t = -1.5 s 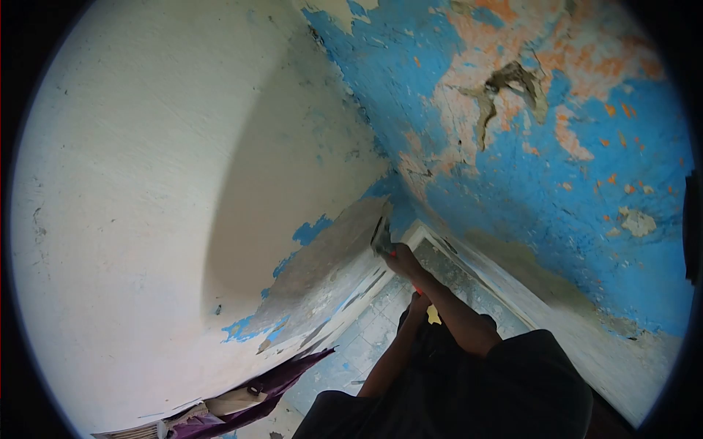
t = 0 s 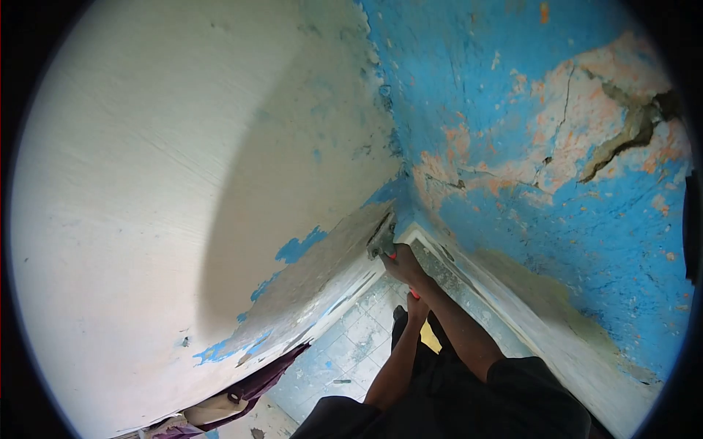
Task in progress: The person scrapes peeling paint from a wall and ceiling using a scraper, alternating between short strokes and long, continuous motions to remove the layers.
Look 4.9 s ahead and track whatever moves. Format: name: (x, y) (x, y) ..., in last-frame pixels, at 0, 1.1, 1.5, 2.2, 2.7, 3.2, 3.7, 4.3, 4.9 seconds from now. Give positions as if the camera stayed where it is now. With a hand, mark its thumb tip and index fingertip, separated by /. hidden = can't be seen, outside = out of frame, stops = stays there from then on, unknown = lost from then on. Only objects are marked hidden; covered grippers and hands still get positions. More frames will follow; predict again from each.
left hand: (430, 287)/(428, 290) (427, 292)/(428, 301) (425, 287)/(426, 298) (428, 296)/(431, 307) (424, 299)/(427, 310) (420, 300)/(423, 307) (431, 302)/(431, 314) stops

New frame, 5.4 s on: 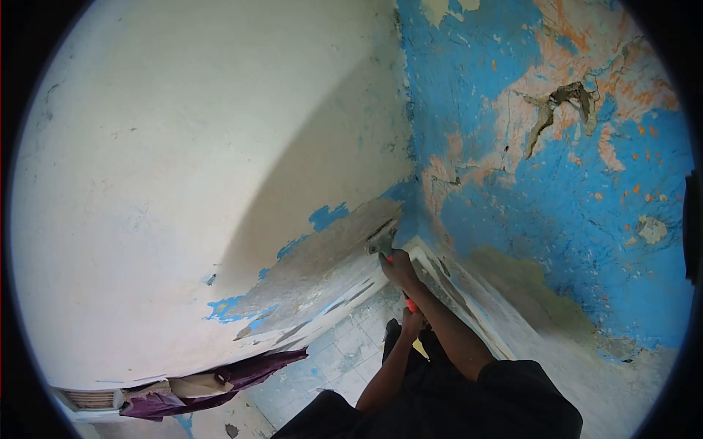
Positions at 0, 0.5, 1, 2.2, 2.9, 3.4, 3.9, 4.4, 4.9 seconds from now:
long scraper with orange and black handle: (393, 264) (393, 264) (393, 261) (395, 258) (398, 251) (398, 257) (398, 245) (390, 259) (376, 273)
left hand: (422, 302)/(422, 314) (422, 299)/(424, 308) (420, 297)/(422, 306) (420, 302)/(420, 311) (425, 290)/(427, 299) (417, 302)/(416, 311) (408, 297)/(406, 308) (399, 314)/(400, 312) (379, 338)/(367, 319)
right hand: (380, 254)/(384, 256) (380, 255)/(385, 256) (379, 250)/(383, 249) (380, 245)/(387, 248) (386, 243)/(391, 235) (385, 242)/(393, 255) (385, 229)/(393, 244) (373, 242)/(385, 256) (358, 245)/(376, 261)

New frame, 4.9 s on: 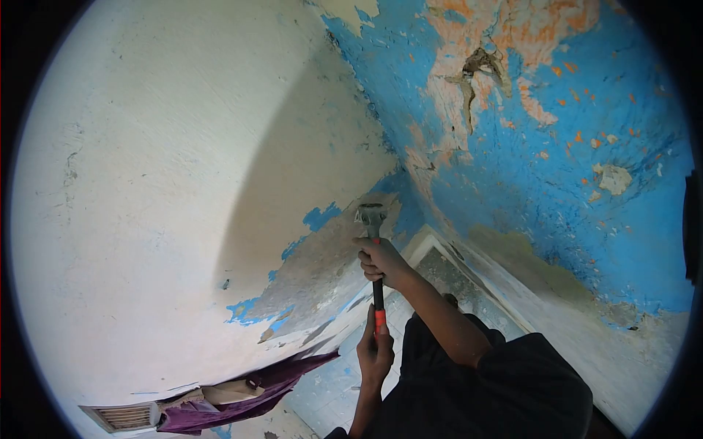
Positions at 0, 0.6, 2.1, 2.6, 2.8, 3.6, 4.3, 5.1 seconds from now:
long scraper with orange and black handle: (376, 263) (389, 259) (388, 270) (379, 281) (386, 273) (377, 276) (387, 268) (392, 250)
left hand: (385, 324)/(374, 307) (397, 319)/(381, 298) (398, 325)/(385, 303) (391, 330)/(379, 308) (394, 324)/(383, 302) (389, 324)/(376, 301) (397, 321)/(385, 301) (396, 308)/(384, 288)
right hand: (355, 239)/(374, 252) (367, 225)/(384, 234) (387, 245)/(372, 251) (381, 250)/(366, 261) (387, 241)/(372, 254) (379, 238)/(372, 259) (385, 240)/(374, 259) (391, 224)/(384, 248)

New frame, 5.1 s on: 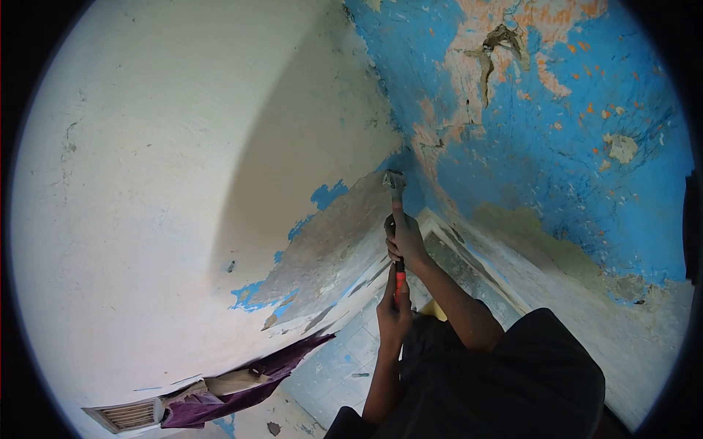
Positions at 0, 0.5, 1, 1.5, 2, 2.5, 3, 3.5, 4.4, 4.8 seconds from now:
long scraper with orange and black handle: (399, 229) (395, 237) (406, 227) (407, 225) (408, 228) (405, 215) (406, 228) (406, 226) (404, 223) (400, 232)
left hand: (404, 287)/(391, 268) (405, 294)/(392, 277) (417, 277)/(403, 261) (423, 273)/(426, 271) (428, 266)/(434, 276) (436, 256)/(434, 268) (441, 263)/(442, 273) (435, 274)/(439, 286) stops
right hand: (398, 202)/(391, 228) (395, 214)/(394, 244) (404, 204)/(402, 229) (402, 210)/(403, 232) (400, 215)/(402, 228) (396, 208)/(398, 216) (394, 217)/(400, 227) (396, 213)/(400, 231) (391, 213)/(398, 232) (389, 220)/(397, 238)

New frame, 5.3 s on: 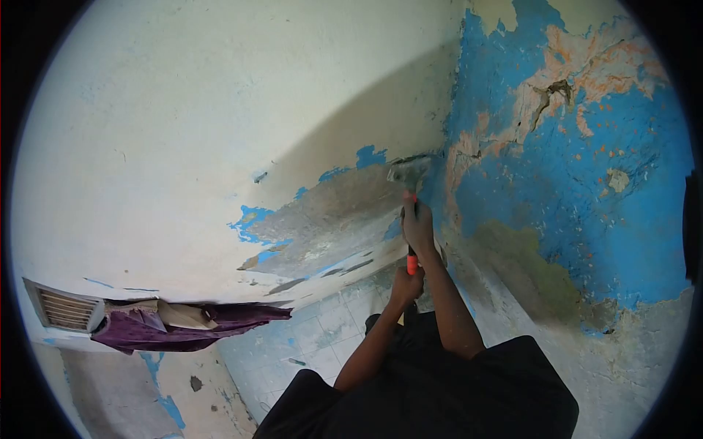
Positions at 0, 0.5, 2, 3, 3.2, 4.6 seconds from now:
left hand: (421, 270)/(420, 281) (426, 268)/(424, 279) (430, 266)/(430, 275) (443, 261)/(444, 270) (442, 260)/(443, 269) (431, 268)/(431, 277)

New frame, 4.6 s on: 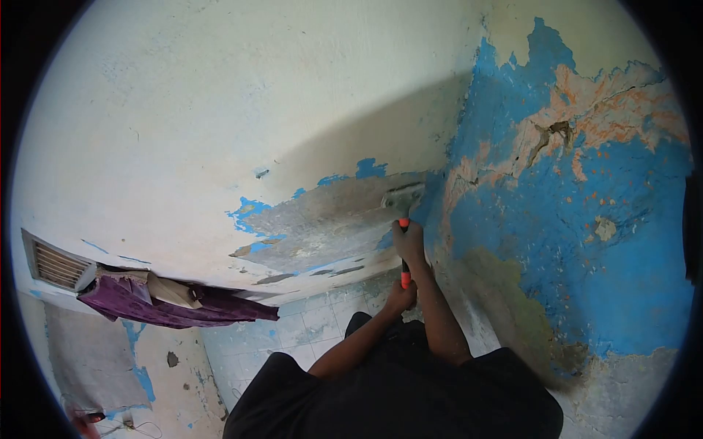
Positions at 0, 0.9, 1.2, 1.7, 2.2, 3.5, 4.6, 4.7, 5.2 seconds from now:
long scraper with orange and black handle: (404, 233) (406, 223) (406, 230) (398, 233) (396, 229) (406, 218) (392, 231) (391, 231) (400, 227)
left hand: (416, 283)/(414, 292) (413, 279)/(410, 290) (415, 287)/(410, 299) (406, 285)/(402, 296) (401, 287)/(397, 299) (407, 275)/(402, 287) (383, 287)/(394, 298) (384, 282)/(394, 294) (389, 284)/(394, 298)
right hand: (396, 220)/(399, 231) (394, 211)/(398, 224) (396, 218)/(398, 231) (386, 219)/(390, 233) (384, 218)/(389, 233) (395, 198)/(398, 213) (397, 219)/(385, 236) (395, 218)/(384, 236) (405, 215)/(392, 237)

